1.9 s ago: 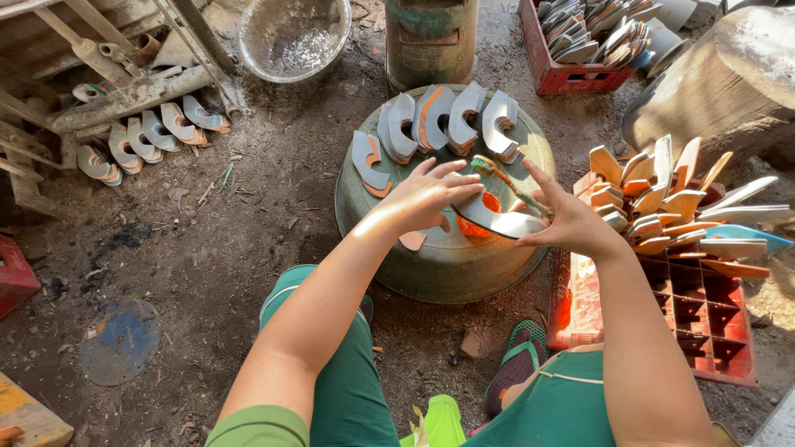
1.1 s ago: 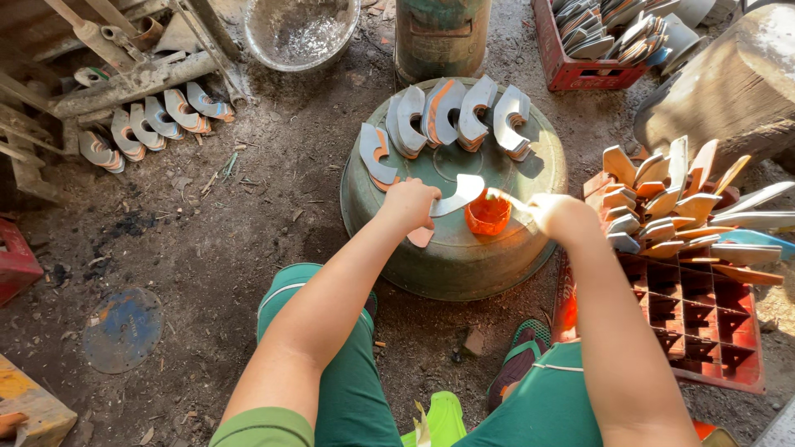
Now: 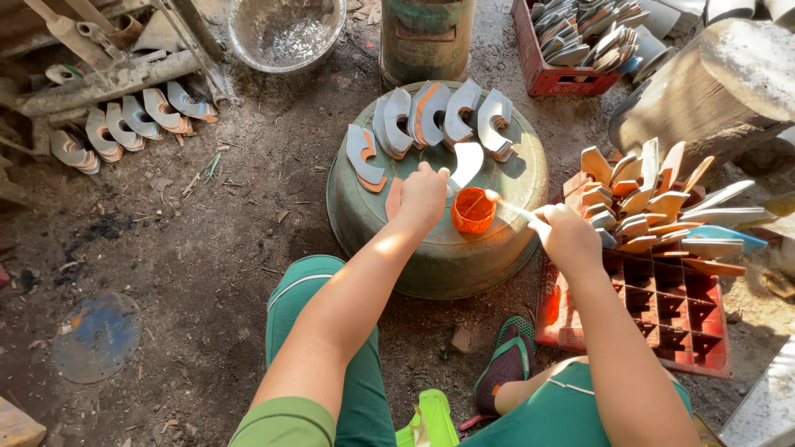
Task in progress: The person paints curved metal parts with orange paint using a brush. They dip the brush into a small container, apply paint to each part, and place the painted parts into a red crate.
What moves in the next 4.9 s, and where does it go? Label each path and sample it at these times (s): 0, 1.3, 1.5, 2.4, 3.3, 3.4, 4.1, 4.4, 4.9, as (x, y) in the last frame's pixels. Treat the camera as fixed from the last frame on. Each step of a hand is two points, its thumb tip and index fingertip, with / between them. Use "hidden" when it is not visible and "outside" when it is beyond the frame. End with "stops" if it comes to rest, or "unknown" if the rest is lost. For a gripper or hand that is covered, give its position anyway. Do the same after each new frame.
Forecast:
gray curved part: (467, 166) (489, 169) (494, 169) (495, 187) (498, 179) (490, 165) (448, 169) (441, 187) (448, 186)
green and white toothbrush: (518, 210) (524, 198) (525, 192) (540, 189) (553, 183) (551, 182) (489, 201) (505, 189) (525, 202)
left hand: (433, 194)/(438, 180) (444, 193)/(457, 182) (448, 192)/(462, 181) (447, 196)/(466, 184) (447, 203)/(468, 180) (455, 206)/(461, 180) (436, 172)/(456, 175) (426, 194)/(450, 194) (434, 193)/(458, 191)
right hand: (531, 224)/(535, 219) (530, 211)/(533, 203) (537, 207)/(539, 197) (555, 199)/(555, 190) (567, 195)/(568, 184) (565, 197)/(564, 189) (500, 198)/(502, 202) (520, 189)/(519, 191) (543, 217)/(546, 209)

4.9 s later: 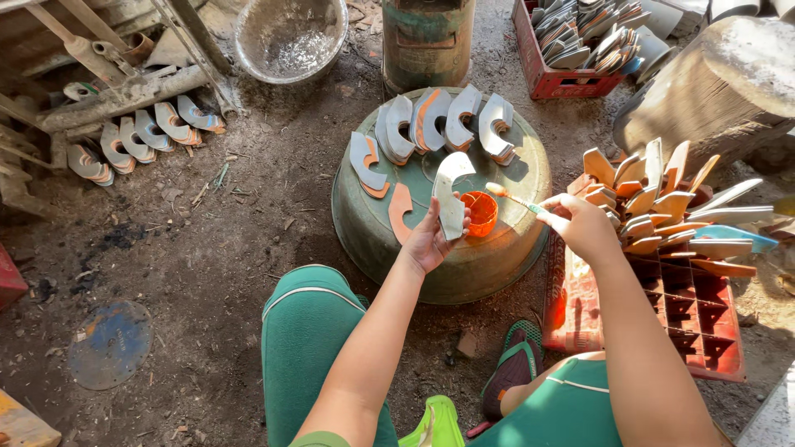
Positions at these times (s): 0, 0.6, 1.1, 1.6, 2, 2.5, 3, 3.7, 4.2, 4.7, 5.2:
gray curved part: (446, 191) (461, 198) (463, 194) (458, 190) (463, 189) (456, 185) (451, 173) (464, 188) (457, 184) stops
green and white toothbrush: (524, 204) (510, 192) (502, 198) (512, 195) (530, 180) (519, 188) (504, 201) (509, 193) (533, 183) (527, 184) (535, 178)
left hand: (431, 198)/(457, 195) (450, 203)/(471, 209) (451, 199)/(472, 203) (445, 195)/(465, 196) (448, 195)/(470, 198) (440, 193)/(464, 192) (437, 184)/(460, 182) (448, 191)/(469, 200) (441, 190)/(464, 190) stops
right hand: (543, 219)/(546, 210) (514, 206)/(520, 202) (510, 210)/(516, 202) (518, 208)/(524, 202) (537, 195)/(543, 190) (525, 203)/(528, 194) (526, 214)/(519, 218) (521, 205)/(522, 198) (539, 194)/(543, 192) (535, 199)/(535, 194) (543, 190)/(548, 185)

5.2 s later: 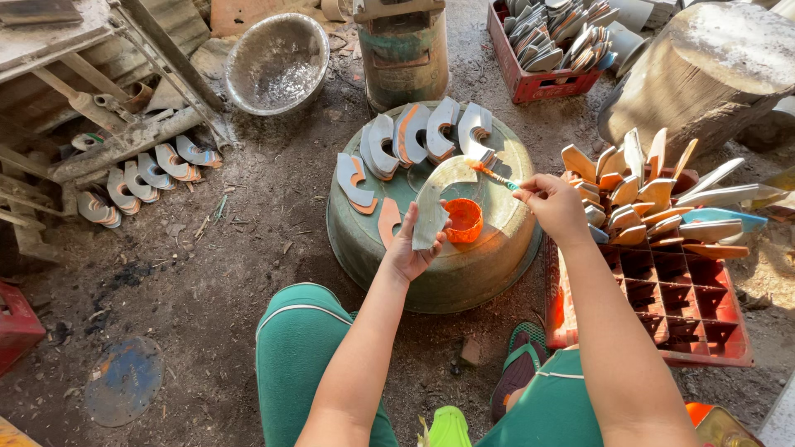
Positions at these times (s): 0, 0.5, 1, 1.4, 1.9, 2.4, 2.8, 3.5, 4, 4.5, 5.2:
gray curved part: (431, 196) (414, 172) (446, 153) (449, 159) (465, 215) (486, 218) (502, 216) (588, 260) (578, 257) (576, 245) (573, 247)
green and white toothbrush: (507, 183) (507, 191) (473, 221) (474, 226) hidden hidden hidden (474, 221) stops
left hand: (411, 203)/(441, 204) (394, 178)/(425, 179) (435, 186)/(435, 184) (441, 196)/(443, 160) (447, 227)/(463, 183) (465, 208)/(501, 177) (480, 213)/(526, 175) (578, 269)/(582, 222) (578, 261)/(562, 220) (560, 248)/(542, 222) (544, 231)/(539, 227)
right hand: (515, 194)/(520, 188) (521, 201)/(522, 199) (484, 197)/(485, 202) (479, 209)/(486, 199) (468, 227)/(479, 203) (487, 236)/(493, 212) (498, 240)/(509, 217) (603, 282)/(587, 262) (588, 267)/(579, 253) (594, 254)/(593, 246) (594, 257)/(598, 253)

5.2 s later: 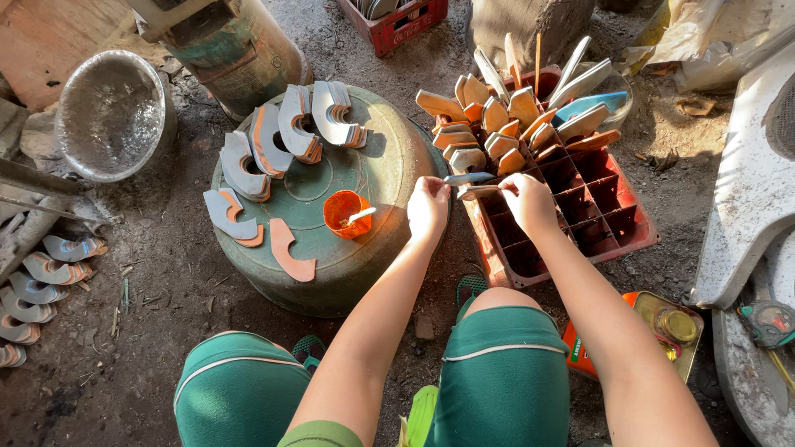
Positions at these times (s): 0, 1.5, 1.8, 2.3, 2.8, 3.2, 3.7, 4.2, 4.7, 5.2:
green and white toothbrush: (360, 215) (360, 215) (360, 215) (360, 215) (360, 215) (367, 212) (374, 209) (367, 194) (372, 213) (362, 193)
orange curved part: (284, 255) (284, 255) (284, 255) (275, 237) (263, 234) (292, 239) (266, 196) (309, 186) (334, 194) (331, 191)
left hand: (446, 187)/(440, 184) (256, 150)/(247, 130) (197, 179)/(191, 170) (200, 208)/(187, 198) (263, 214)/(243, 181) (291, 236)/(298, 218) (280, 213)/(262, 183) (307, 201)/(308, 191) (350, 203)/(339, 197) (347, 206)/(338, 200)
right hand: (503, 191)/(505, 186) (376, 153)/(380, 152) (301, 202)/(305, 201) (291, 254)/(309, 240) (308, 247)/(316, 242) (338, 235)/(288, 206) (377, 199)/(380, 196) (379, 186)/(382, 189) (367, 204)/(372, 200) (366, 195)/(377, 192)

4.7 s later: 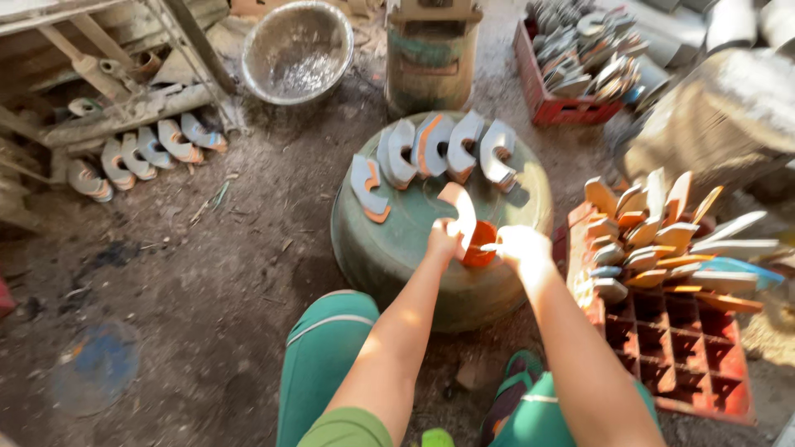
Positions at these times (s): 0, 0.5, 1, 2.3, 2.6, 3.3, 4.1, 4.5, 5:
green and white toothbrush: (489, 248) (492, 227) (515, 230) (499, 219) (522, 209) (473, 225) (516, 226) (524, 200) (509, 214)
orange curved part: (465, 214) (464, 210) (472, 197) (477, 173) (482, 178) (466, 177) (452, 173) (459, 173) (469, 180)
left hand: (465, 227)/(456, 215) (461, 228)/(453, 218) (464, 218)/(459, 206) (437, 192)/(447, 174) (435, 196)/(448, 179) (426, 191)/(436, 172) (421, 182)/(428, 169) (425, 181)/(432, 171) (433, 185)/(445, 179)
right hand: (497, 240)/(500, 238) (503, 233)/(512, 235) (527, 228)/(531, 235) (531, 228)/(519, 215) (534, 217)/(524, 205) (489, 213)/(489, 216) (525, 232)/(539, 226) (543, 213)/(539, 213) (520, 225)/(526, 218)

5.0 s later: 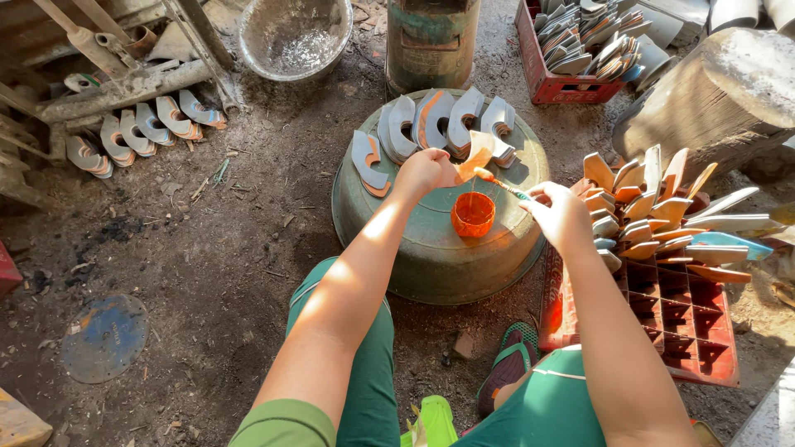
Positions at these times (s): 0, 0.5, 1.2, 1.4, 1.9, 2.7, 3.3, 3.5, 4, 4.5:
green and white toothbrush: (514, 191) (526, 182) (527, 181) (539, 178) (540, 182) (522, 178) (484, 191) (517, 179) (555, 162) (517, 163)
orange curved part: (476, 159) (480, 166) (485, 182) (489, 178) (483, 173) (485, 155) (475, 150) (482, 162) (493, 168) (499, 143)
left hand: (440, 164)/(452, 157) (430, 168)/(447, 159) (436, 174)/(454, 171) (438, 172)/(456, 170) (430, 169)/(447, 167) (444, 163)/(451, 149) (440, 158)/(445, 156) (444, 158)/(447, 157) (455, 174)/(454, 167) (478, 181)/(480, 166)
right hand: (525, 203)/(531, 196) (527, 197)/(535, 195) (532, 196)/(541, 190) (543, 190)/(551, 183) (544, 194)/(548, 187) (521, 192)/(529, 188) (492, 204)/(501, 197) (515, 191)/(524, 188) (558, 179)/(565, 178) (487, 180)/(515, 178)

